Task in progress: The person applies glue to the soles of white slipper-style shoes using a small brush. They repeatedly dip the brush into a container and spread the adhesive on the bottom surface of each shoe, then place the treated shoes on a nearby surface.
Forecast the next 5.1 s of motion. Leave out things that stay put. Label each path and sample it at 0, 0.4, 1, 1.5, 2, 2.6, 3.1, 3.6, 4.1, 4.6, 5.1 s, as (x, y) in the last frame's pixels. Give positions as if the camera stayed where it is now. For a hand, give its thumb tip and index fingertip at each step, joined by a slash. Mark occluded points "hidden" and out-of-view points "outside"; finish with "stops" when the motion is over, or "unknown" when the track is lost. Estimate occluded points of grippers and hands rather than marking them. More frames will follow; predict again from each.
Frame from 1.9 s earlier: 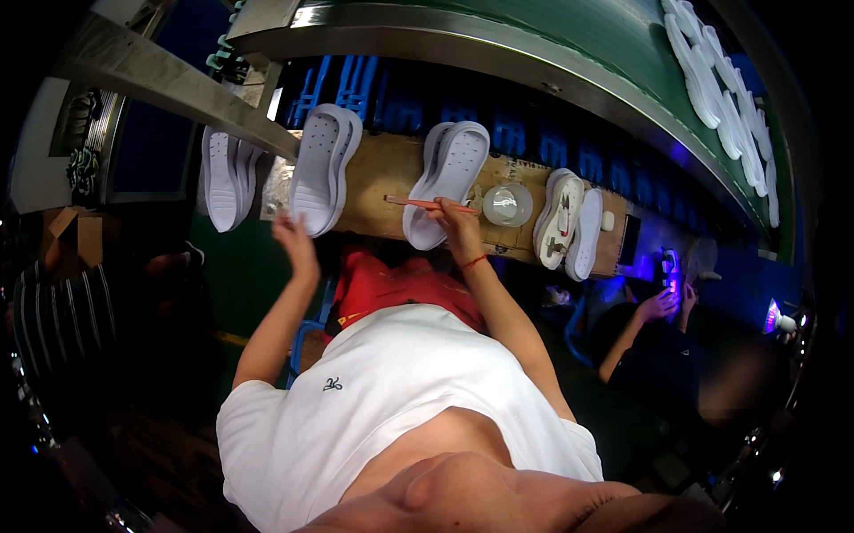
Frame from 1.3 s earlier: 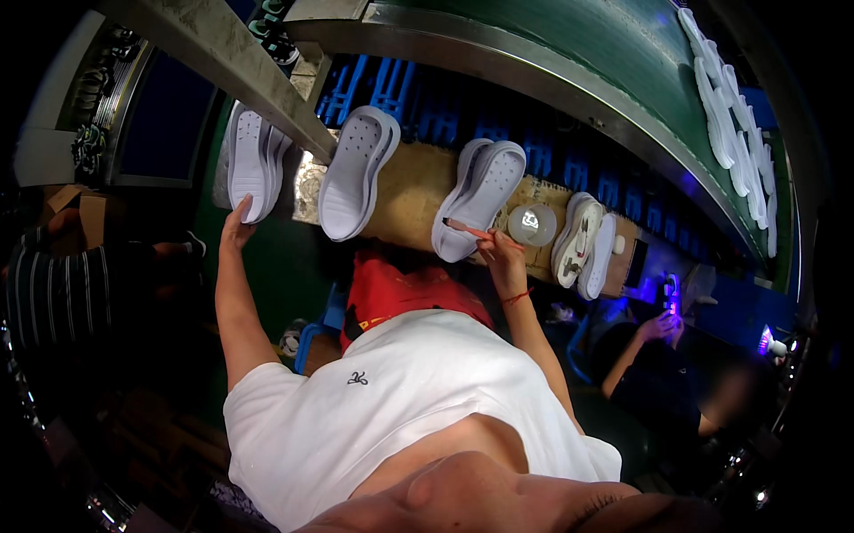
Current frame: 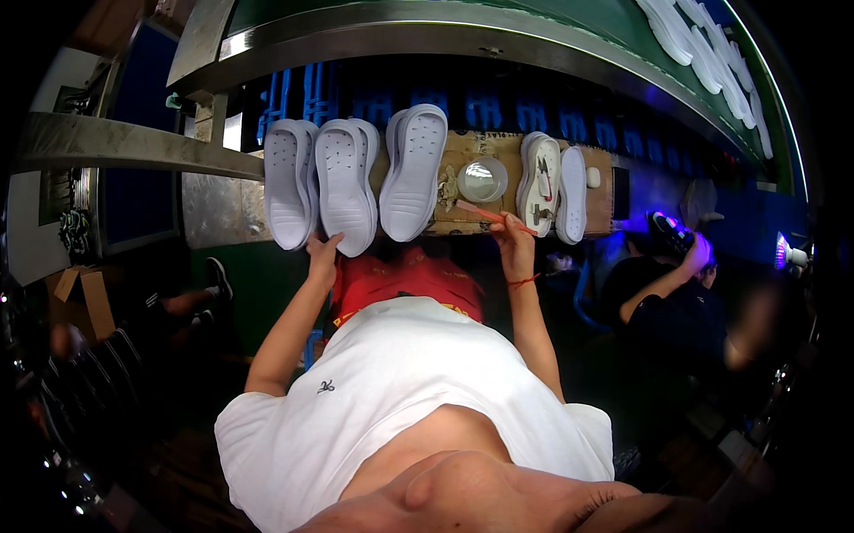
orange-handled glue brush: (495, 217) (516, 184) (506, 184) (513, 145) (534, 124) (501, 167) (459, 175) (542, 179) (595, 237) (553, 236) (511, 177)
white shoe sole: (344, 187) (346, 187) (394, 177) (418, 208) (434, 202) (406, 164) (417, 175) (420, 178) (543, 124) hidden hidden
white shoe sole: hidden hidden (362, 172) (362, 172) (362, 172) (362, 172) (362, 172) (362, 172) (362, 172) (362, 172) (354, 188)
left hand: (336, 234)/(318, 223) (357, 177)/(364, 175) (349, 222)/(368, 179) (372, 211)/(416, 226) (387, 211)/(436, 218) (410, 205)/(423, 165) (439, 201)/(434, 145) (444, 202)/(445, 149) (543, 174)/(568, 126) (491, 119)/(522, 113) (359, 176)/(369, 177)
right hand: (511, 220)/(501, 215) (524, 183)/(520, 182) (511, 177)/(508, 181) (522, 139)/(513, 139) (545, 123)/(541, 116) (513, 171)/(508, 165) (468, 174)/(459, 166) (551, 181)/(547, 176) (612, 251)/(603, 236) (572, 244)/(560, 235) (512, 174)/(509, 174)

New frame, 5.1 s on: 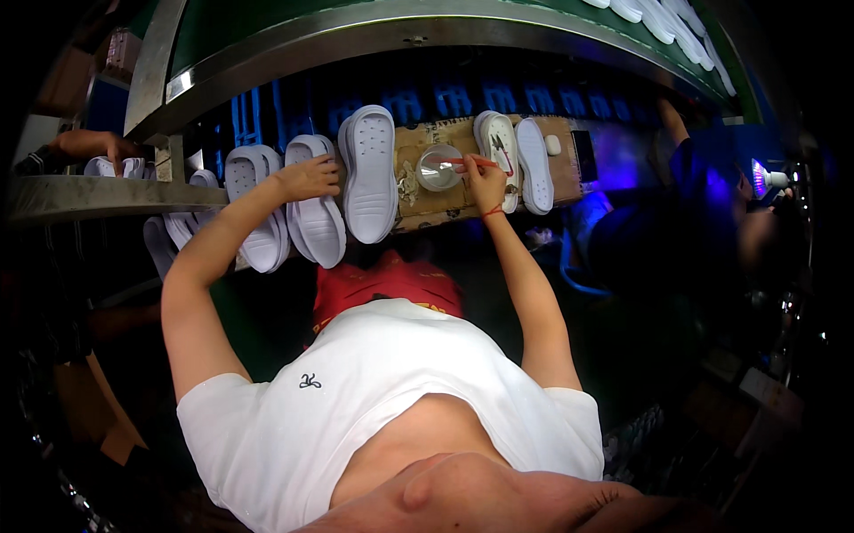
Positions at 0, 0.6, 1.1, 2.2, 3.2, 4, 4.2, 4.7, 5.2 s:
orange-handled glue brush: (467, 161) (466, 173) (416, 131) (461, 172) (572, 167) (575, 220) (582, 224) (577, 214) (496, 197)
white shoe sole: (314, 201) (332, 187) (371, 207) (341, 176) (457, 57) hidden hidden hidden hidden
left hand: (318, 190)/(328, 189) (304, 219)/(332, 197) (333, 213)/(379, 220) (382, 191)/(370, 138) (443, 107)/(458, 62) outside outside outside (335, 152)/(334, 145)
right hand: (466, 158)/(465, 159) (484, 168)/(477, 171) (417, 135)/(410, 130) (472, 166)/(461, 166) (591, 177)/(574, 164) (590, 224)/(578, 218) (595, 230)/(584, 223) (591, 217)/(580, 212) (509, 192)/(499, 190)

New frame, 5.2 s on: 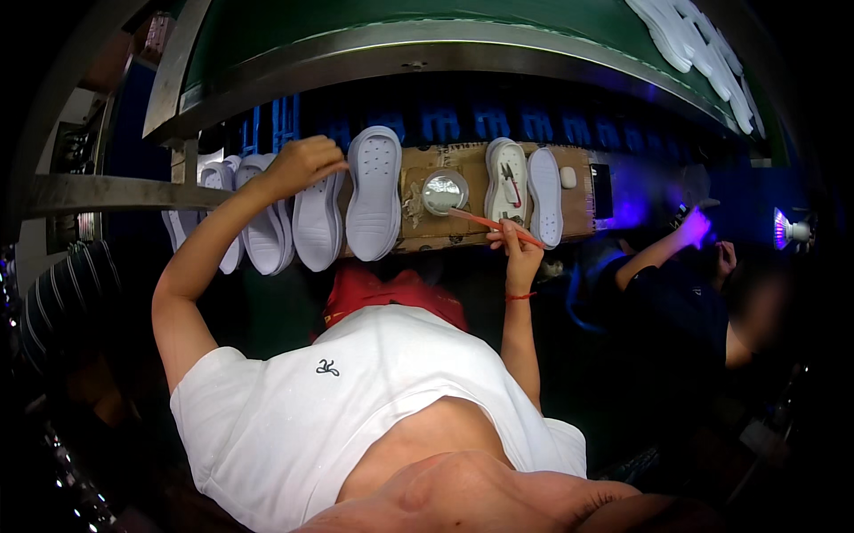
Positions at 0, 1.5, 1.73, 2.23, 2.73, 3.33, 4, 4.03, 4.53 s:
orange-handled glue brush: (496, 227) (450, 170) (431, 148) (464, 139) (426, 231) (397, 221) (481, 202) (482, 207) (625, 286)
white shoe sole: (318, 213) (358, 222) (358, 234) (367, 225) (345, 177) (318, 213) (345, 221) (349, 221) (647, 44)
white shoe sole: hidden (261, 216) (261, 216) (261, 216) (261, 216) (261, 216) (261, 216) (261, 216) (295, 212)
left hand: (337, 170)/(335, 163) (329, 225)/(366, 232) (327, 234)/(373, 242) (336, 228)/(384, 235) (342, 203)/(370, 183) (340, 228)/(340, 169) (379, 238)/(373, 175) (381, 238)/(379, 176) (607, 33)/(611, 29)
right hand: (510, 223)/(501, 219) (469, 159)/(455, 162) (433, 146)/(428, 146) (469, 139)/(464, 135) (432, 222)/(426, 218) (416, 211)/(405, 210) (489, 195)/(482, 195) (489, 199)/(481, 199) (633, 300)/(626, 280)

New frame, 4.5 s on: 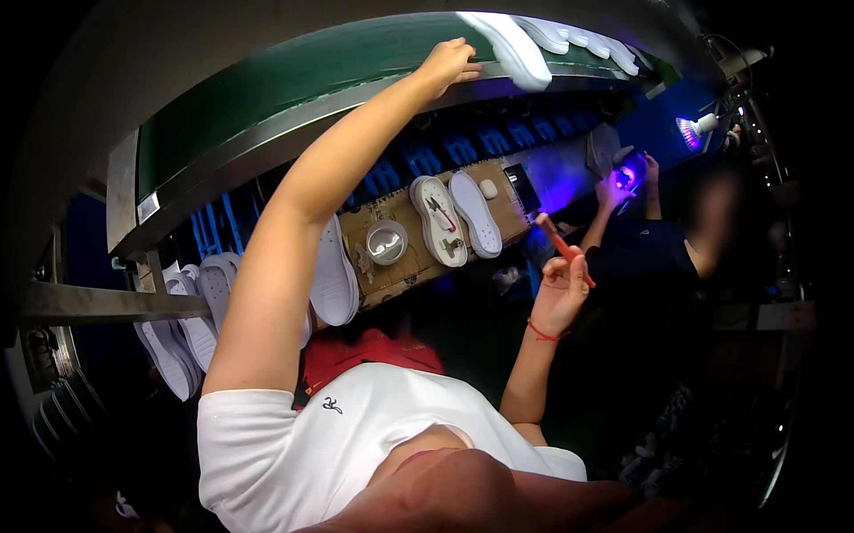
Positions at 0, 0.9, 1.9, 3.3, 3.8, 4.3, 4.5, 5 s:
orange-handled glue brush: (566, 249) (409, 228) (385, 203) (377, 256) (401, 231) (322, 236) (384, 210) (404, 256)
white shoe sole: (267, 286) (281, 291) (325, 280) (313, 248) (285, 269) (302, 271) (304, 270) (333, 258)
left hand: (474, 53)/(479, 48) (290, 279)/(300, 278) (303, 293)/(340, 287) (301, 272)/(326, 261) (324, 288)/(314, 256) (338, 273)/(326, 231) (345, 284)/(325, 241) (357, 276)/(362, 224)
right hand: (578, 256)/(564, 244) (407, 226)/(408, 225) (397, 192)/(388, 195) (387, 252)/(382, 248) (405, 230)/(402, 227) (338, 235)/(330, 230) (391, 209)/(385, 206) (424, 247)/(415, 247)

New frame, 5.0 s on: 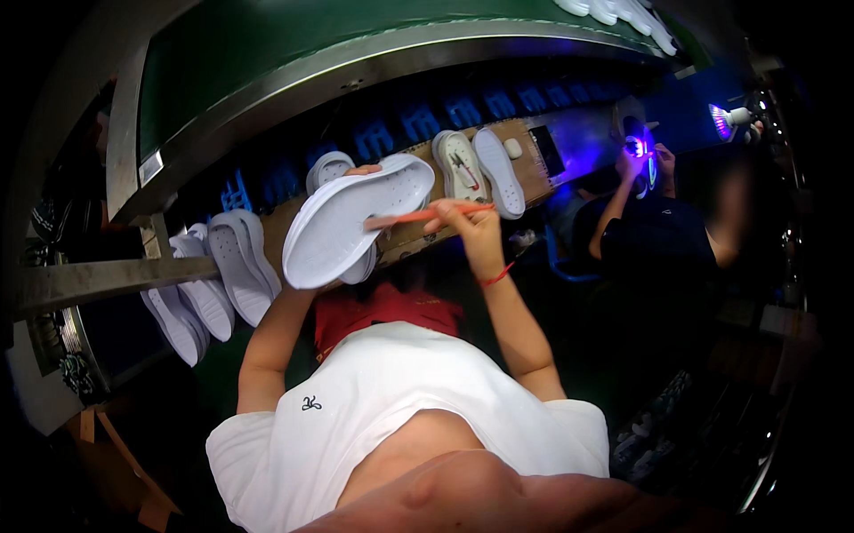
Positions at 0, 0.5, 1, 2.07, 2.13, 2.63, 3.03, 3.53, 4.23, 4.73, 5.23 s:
orange-handled glue brush: (428, 215) (546, 224) (438, 188) (407, 148) (404, 145) (431, 130) (415, 219) (429, 193) (439, 163) (488, 199) (498, 219)
white shoe sole: (355, 217) outside hidden hidden hidden hidden hidden hidden hidden hidden hidden
white shoe sole: (332, 173) (332, 173) (342, 218) (338, 236) (340, 239) (352, 228) (336, 189) (312, 215) (324, 215) (399, 154) hidden
left hand: (381, 236)/(385, 179) (503, 41)/(507, 24) (339, 209)/(364, 201) (303, 253)/(345, 244) (302, 254)/(347, 246) (314, 241)/(363, 233) (320, 218)/(346, 204) (349, 230)/(335, 190) (364, 238)/(354, 207) (422, 194)/(422, 133) (427, 38)/(433, 31)
right hand: (451, 205)/(440, 205) (567, 229)/(556, 220) (443, 187)/(441, 187) (414, 141)/(406, 144) (403, 144)/(398, 143) (438, 131)/(433, 127) (424, 215)/(417, 214) (437, 186)/(429, 186) (445, 164)/(439, 160) (512, 200)/(496, 195) (517, 217)/(504, 215)

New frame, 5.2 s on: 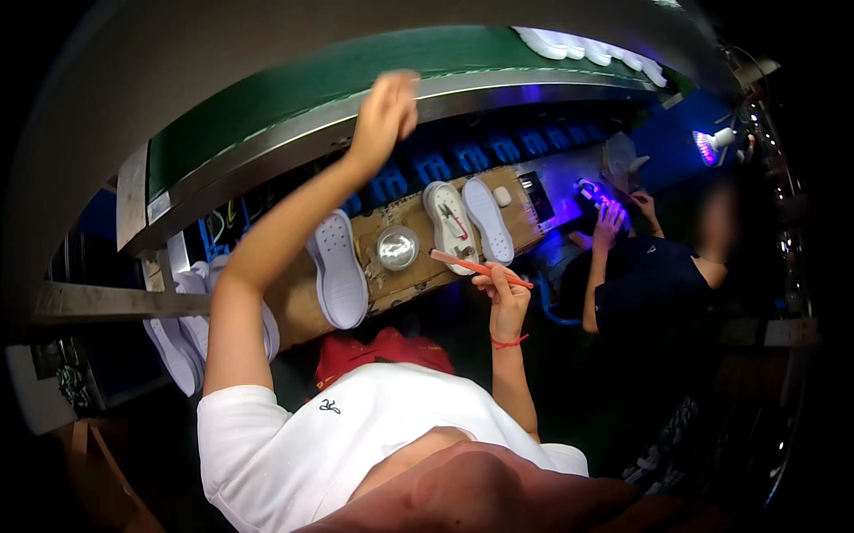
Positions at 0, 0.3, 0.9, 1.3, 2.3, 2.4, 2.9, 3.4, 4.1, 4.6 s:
orange-handled glue brush: (480, 269) (441, 255) (420, 242) (407, 238) (395, 250) (392, 269) (403, 249) (372, 220) (362, 288) (476, 254)
white shoe sole: (338, 269) (336, 269) (327, 254) (319, 282) (335, 256) (321, 247) (292, 271) (317, 261) (326, 259) hidden
left hand: (408, 96)/(415, 88) (328, 266)/(351, 247) (316, 284)/(308, 244) (293, 295)/(330, 285) (315, 272)/(344, 264) (314, 271)/(337, 256) (335, 286)/(315, 243) (347, 289)/(341, 257) (339, 277)/(352, 225) (379, 32)/(382, 21)
right hand: (498, 267)/(486, 265) (446, 252)/(443, 250) (423, 235)/(426, 236) (424, 225)/(416, 229) (404, 247)/(398, 245) (399, 267)/(393, 264) (409, 244)/(403, 243) (380, 221)/(374, 218) (378, 280)/(367, 281) (498, 257)/(484, 250)

